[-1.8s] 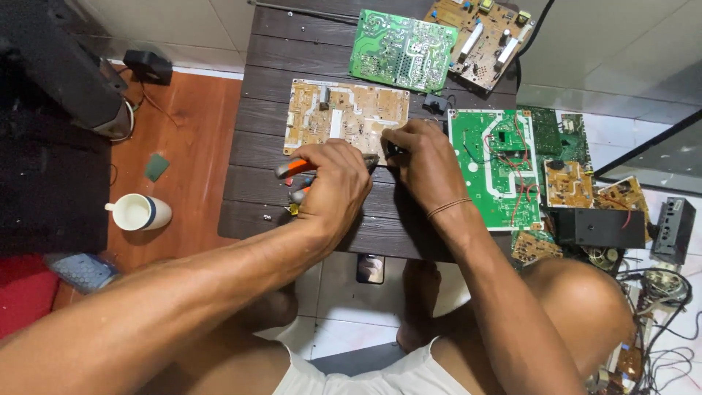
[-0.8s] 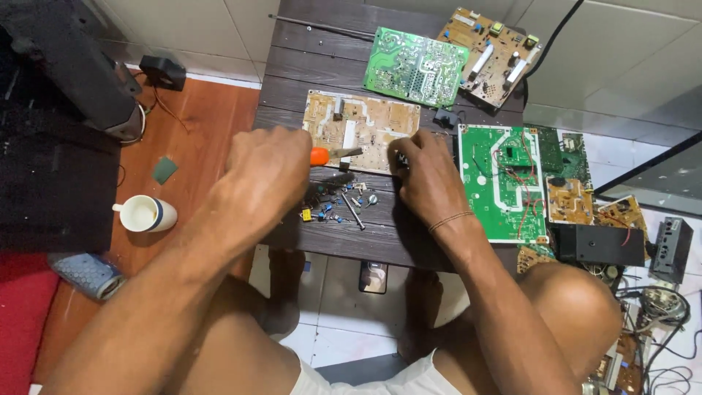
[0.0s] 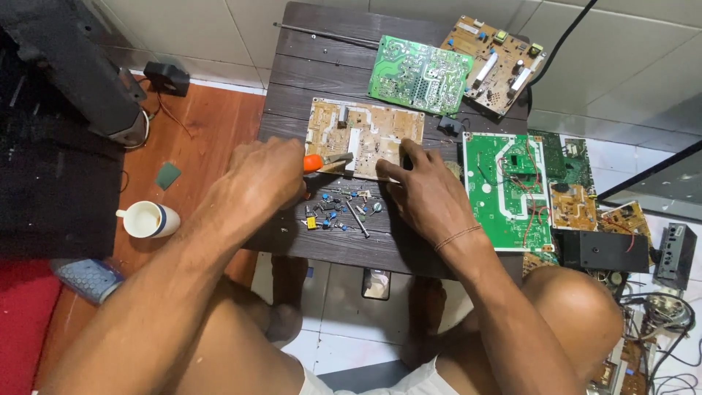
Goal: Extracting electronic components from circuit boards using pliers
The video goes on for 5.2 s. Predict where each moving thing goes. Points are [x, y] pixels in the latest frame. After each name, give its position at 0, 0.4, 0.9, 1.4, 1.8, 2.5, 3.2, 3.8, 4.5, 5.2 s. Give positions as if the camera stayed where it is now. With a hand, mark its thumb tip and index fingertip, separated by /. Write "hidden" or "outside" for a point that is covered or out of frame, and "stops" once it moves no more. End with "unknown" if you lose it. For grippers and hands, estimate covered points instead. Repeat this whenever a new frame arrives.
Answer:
orange-handled pliers: [302, 165] [302, 165] [272, 162] [271, 155] [288, 142] [329, 132] [277, 136] [273, 143] [309, 128] [282, 145]
left hand: [297, 184]/[293, 169] [295, 185]/[293, 167] [260, 176]/[259, 172] [282, 152]/[272, 151] [300, 148]/[284, 132] [308, 112]/[319, 111] [290, 131]/[275, 133] [270, 132]/[267, 141] [301, 120]/[298, 117] [280, 161]/[262, 151]
right hand: [391, 187]/[376, 169] [379, 178]/[377, 166] [379, 180]/[375, 176] [380, 178]/[377, 173] [377, 179]/[376, 174] [375, 177]/[378, 177] [374, 175]/[378, 175] stops

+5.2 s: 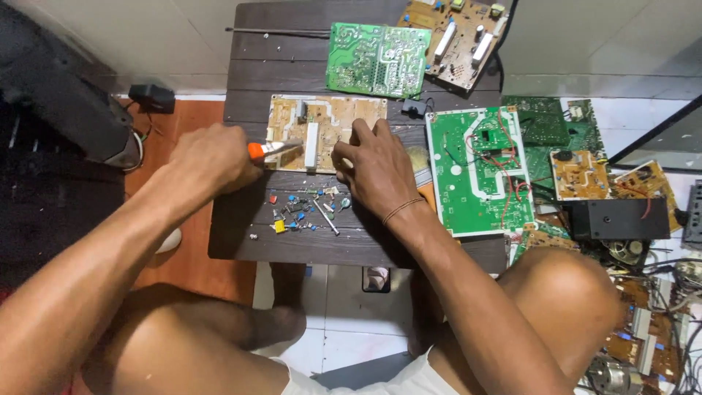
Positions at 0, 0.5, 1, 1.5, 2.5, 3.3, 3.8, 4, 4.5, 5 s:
orange-handled pliers: [248, 153] [241, 172] [262, 186] [260, 193] [260, 204] [222, 183] [233, 179] [234, 178] [240, 173] [234, 165]
left hand: [247, 168]/[230, 161] [240, 191]/[245, 178] [251, 203]/[270, 184] [271, 214]/[270, 208] [272, 218]/[270, 220] [225, 202]/[217, 194] [231, 196]/[221, 188] [232, 196]/[224, 187] [232, 185]/[232, 183] [246, 170]/[239, 170]
right hand: [338, 169]/[343, 167] [339, 171]/[344, 167] [329, 184]/[319, 165] [324, 183]/[311, 168] [314, 189]/[316, 167] [334, 170]/[337, 165] [332, 164]/[330, 157] [335, 165]/[329, 157] [330, 167]/[324, 162] [333, 172]/[335, 172]

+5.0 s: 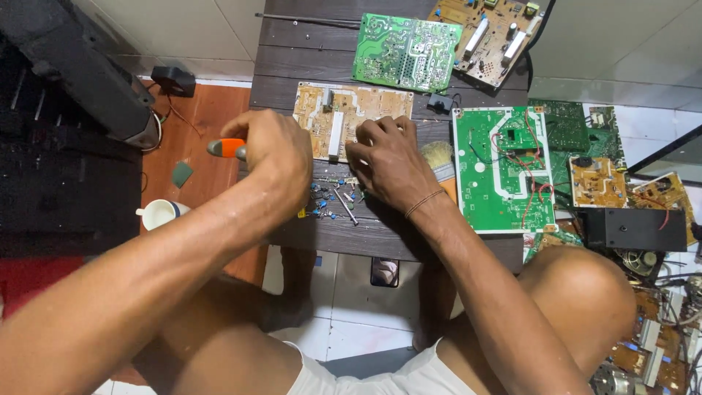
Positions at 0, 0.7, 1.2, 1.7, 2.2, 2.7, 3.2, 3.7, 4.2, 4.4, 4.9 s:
orange-handled pliers: [259, 150] [263, 129] [248, 140] [257, 138] [259, 130] [257, 156] [249, 158] [249, 153] [249, 134] [267, 127] [254, 138]
left hand: [271, 156]/[264, 156] [262, 140]/[274, 145] [259, 132]/[250, 145] [268, 151]/[274, 149] [264, 157]/[252, 154] [243, 168]/[235, 180] [229, 148]/[233, 139] [248, 172]/[237, 156] [267, 147]/[257, 136] [274, 166]/[278, 153] [262, 168]/[257, 158]

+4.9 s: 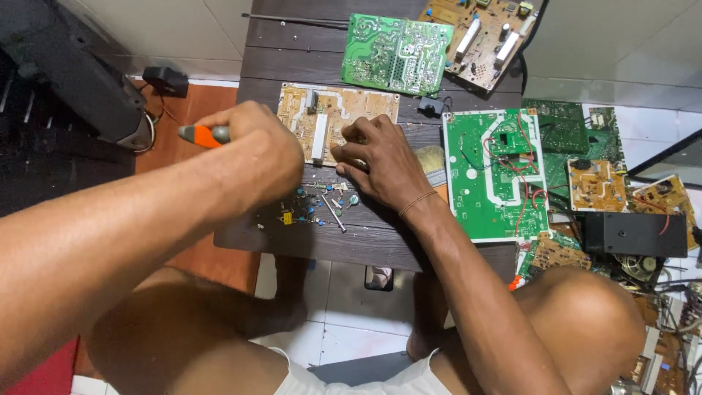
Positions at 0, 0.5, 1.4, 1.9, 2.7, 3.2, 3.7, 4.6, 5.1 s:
orange-handled pliers: [236, 142] [233, 142] [233, 156] [234, 153] [247, 131] [236, 126] [216, 143] [219, 129] [251, 126]
left hand: [243, 173]/[240, 162] [223, 170]/[227, 152] [220, 153]/[212, 167] [218, 141]/[224, 136] [230, 139]/[242, 123] [252, 124]/[241, 116] [233, 139]/[229, 140] [235, 127]/[238, 124] [232, 126]/[233, 115]

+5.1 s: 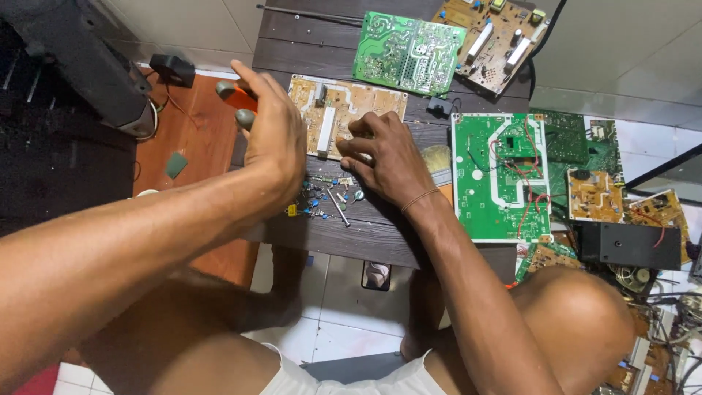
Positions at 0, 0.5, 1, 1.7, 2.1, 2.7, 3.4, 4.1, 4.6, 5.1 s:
orange-handled pliers: [257, 116] [242, 125] [274, 109] [224, 140] [226, 146] [228, 115] [220, 131] [227, 142] [248, 109] [235, 118]
left hand: [238, 115]/[239, 104] [229, 113]/[233, 100] [259, 93]/[260, 88] [227, 127]/[219, 151] [226, 142]/[222, 144] [223, 134]/[221, 108] [226, 126]/[221, 140] [230, 136]/[230, 135] [245, 129]/[241, 117] [243, 131]/[237, 112]

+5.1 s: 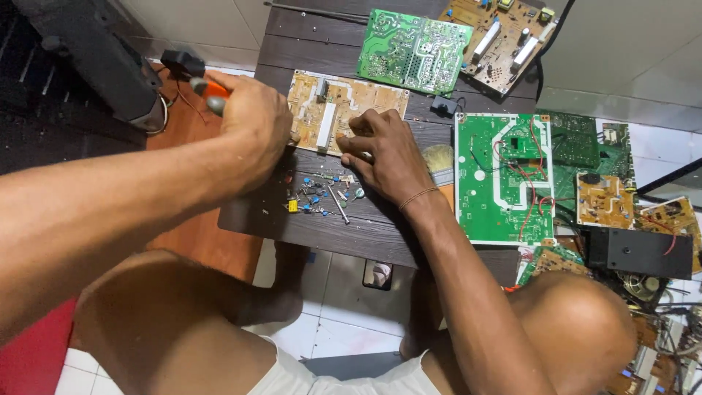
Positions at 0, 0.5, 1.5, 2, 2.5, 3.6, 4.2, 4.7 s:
orange-handled pliers: [241, 111] [227, 122] [243, 124] [231, 112] [239, 115] hidden [247, 125] [246, 122]
left hand: [249, 124]/[243, 105] [235, 117]/[226, 116] [226, 131]/[232, 125] [238, 150]/[228, 136] [261, 130]/[246, 128] [263, 134]/[255, 135] [240, 139]/[229, 146] [261, 120]/[251, 125]

